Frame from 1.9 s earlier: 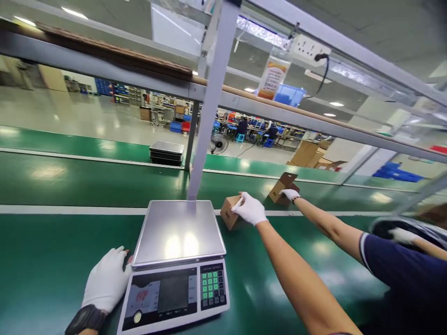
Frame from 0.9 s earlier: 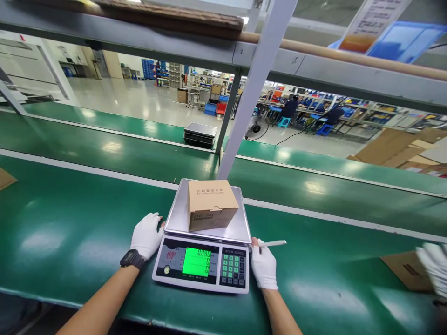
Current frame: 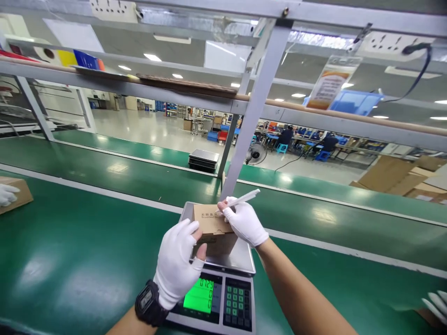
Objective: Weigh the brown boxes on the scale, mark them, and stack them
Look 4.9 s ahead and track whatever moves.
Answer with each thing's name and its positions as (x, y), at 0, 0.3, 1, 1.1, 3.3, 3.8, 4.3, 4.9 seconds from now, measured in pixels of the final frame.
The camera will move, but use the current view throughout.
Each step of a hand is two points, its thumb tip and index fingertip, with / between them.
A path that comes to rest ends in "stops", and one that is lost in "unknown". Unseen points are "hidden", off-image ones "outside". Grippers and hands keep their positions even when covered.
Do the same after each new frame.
small brown cardboard box: (213, 230) (213, 228) (213, 228) (213, 227) hidden hidden hidden (76, 216)
small brown cardboard box: hidden hidden hidden hidden outside outside (299, 266) (222, 229)
white marker pen: (240, 200) (232, 194) (231, 194) (231, 193) hidden hidden (314, 277) (272, 249)
right hand: (219, 203)/(222, 213) (216, 198)/(218, 209) (217, 198)/(218, 208) (218, 198)/(219, 208) (253, 272)/(249, 265) (252, 272)/(248, 265) (296, 268)/(316, 258) (251, 235)/(256, 220)

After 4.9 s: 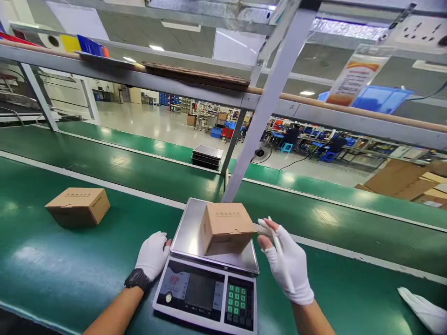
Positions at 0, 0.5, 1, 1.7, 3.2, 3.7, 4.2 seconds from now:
small brown cardboard box: (226, 228) (214, 227) (214, 227) (215, 228) (217, 224) (150, 211) (84, 207)
white marker pen: (279, 251) (284, 282) (298, 249) (236, 193) (250, 194) (280, 242) hidden
left hand: (167, 241)/(167, 239) (167, 243)/(166, 245) (157, 245)/(157, 247) (198, 243)/(200, 227) (203, 247)/(200, 230) (157, 216)/(141, 207) (150, 228)/(145, 220)
right hand: (257, 236)/(262, 220) (264, 270)/(260, 279) (272, 239)/(270, 245) (220, 198)/(220, 208) (228, 196)/(225, 206) (264, 226)/(262, 221) (258, 254)/(252, 253)

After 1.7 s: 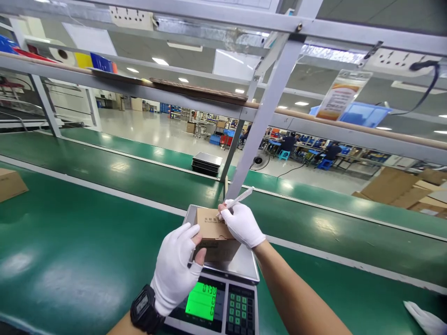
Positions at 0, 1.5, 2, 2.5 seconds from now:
small brown cardboard box: (216, 234) (218, 230) (151, 218) (85, 213)
white marker pen: (236, 200) (249, 201) (279, 249) hidden
left hand: (200, 249)/(201, 233) (205, 253)/(201, 235) (159, 222)/(143, 213) (149, 235)/(145, 226)
right hand: (221, 205)/(221, 215) (228, 202)/(226, 213) (263, 233)/(261, 228) (257, 262)/(252, 261)

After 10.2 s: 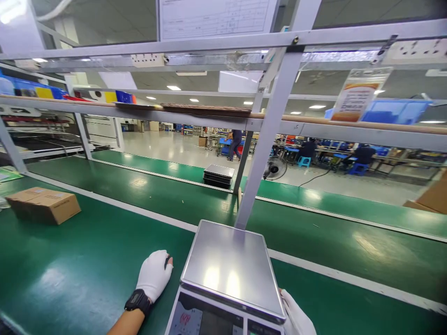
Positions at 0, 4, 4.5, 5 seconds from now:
small brown cardboard box: hidden (382, 325) (282, 259) (226, 253)
white marker pen: hidden (421, 330) (309, 253) (314, 269)
left hand: (168, 258)/(167, 257) (169, 264)/(167, 268) (168, 261)/(167, 262) (168, 260)/(166, 262)
right hand: (279, 298)/(275, 294) (385, 325)/(410, 313) (289, 256)/(300, 238) (288, 290)/(286, 287)

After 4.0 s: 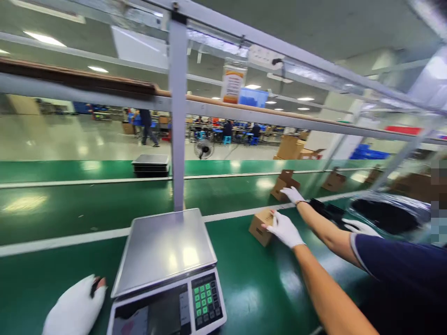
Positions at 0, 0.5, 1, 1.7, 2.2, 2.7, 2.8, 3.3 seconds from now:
small brown cardboard box: (263, 226) (212, 216) (166, 235) (166, 235) (161, 237) stops
white marker pen: (275, 220) (225, 205) (228, 214) (234, 227) (173, 196) stops
left hand: (102, 280)/(101, 285) (99, 279)/(98, 280) (98, 277)/(96, 281) (98, 304)/(99, 301) (151, 237)/(133, 216) stops
right hand: (263, 226)/(272, 214) (213, 213)/(220, 196) (218, 236)/(218, 234) (220, 226)/(219, 237) (154, 205)/(162, 213) (157, 203)/(161, 214) stops

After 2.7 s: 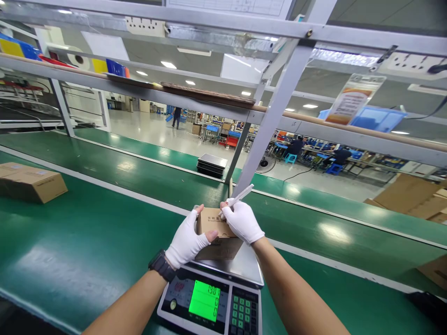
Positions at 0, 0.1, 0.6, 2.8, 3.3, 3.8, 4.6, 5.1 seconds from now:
small brown cardboard box: (219, 233) (219, 232) (218, 233) hidden hidden (57, 187) stops
small brown cardboard box: hidden hidden hidden (353, 297) (299, 274) (232, 236) (232, 236) (225, 232)
white marker pen: (237, 199) (236, 199) (237, 199) hidden (316, 267) (270, 233) (301, 280) (257, 209)
right hand: (223, 203)/(223, 214) (223, 203)/(223, 213) (224, 204)/(223, 213) (299, 272)/(308, 263) (302, 274)/(308, 257) (259, 230)/(259, 221) (270, 262)/(272, 270) (233, 211)/(234, 220)

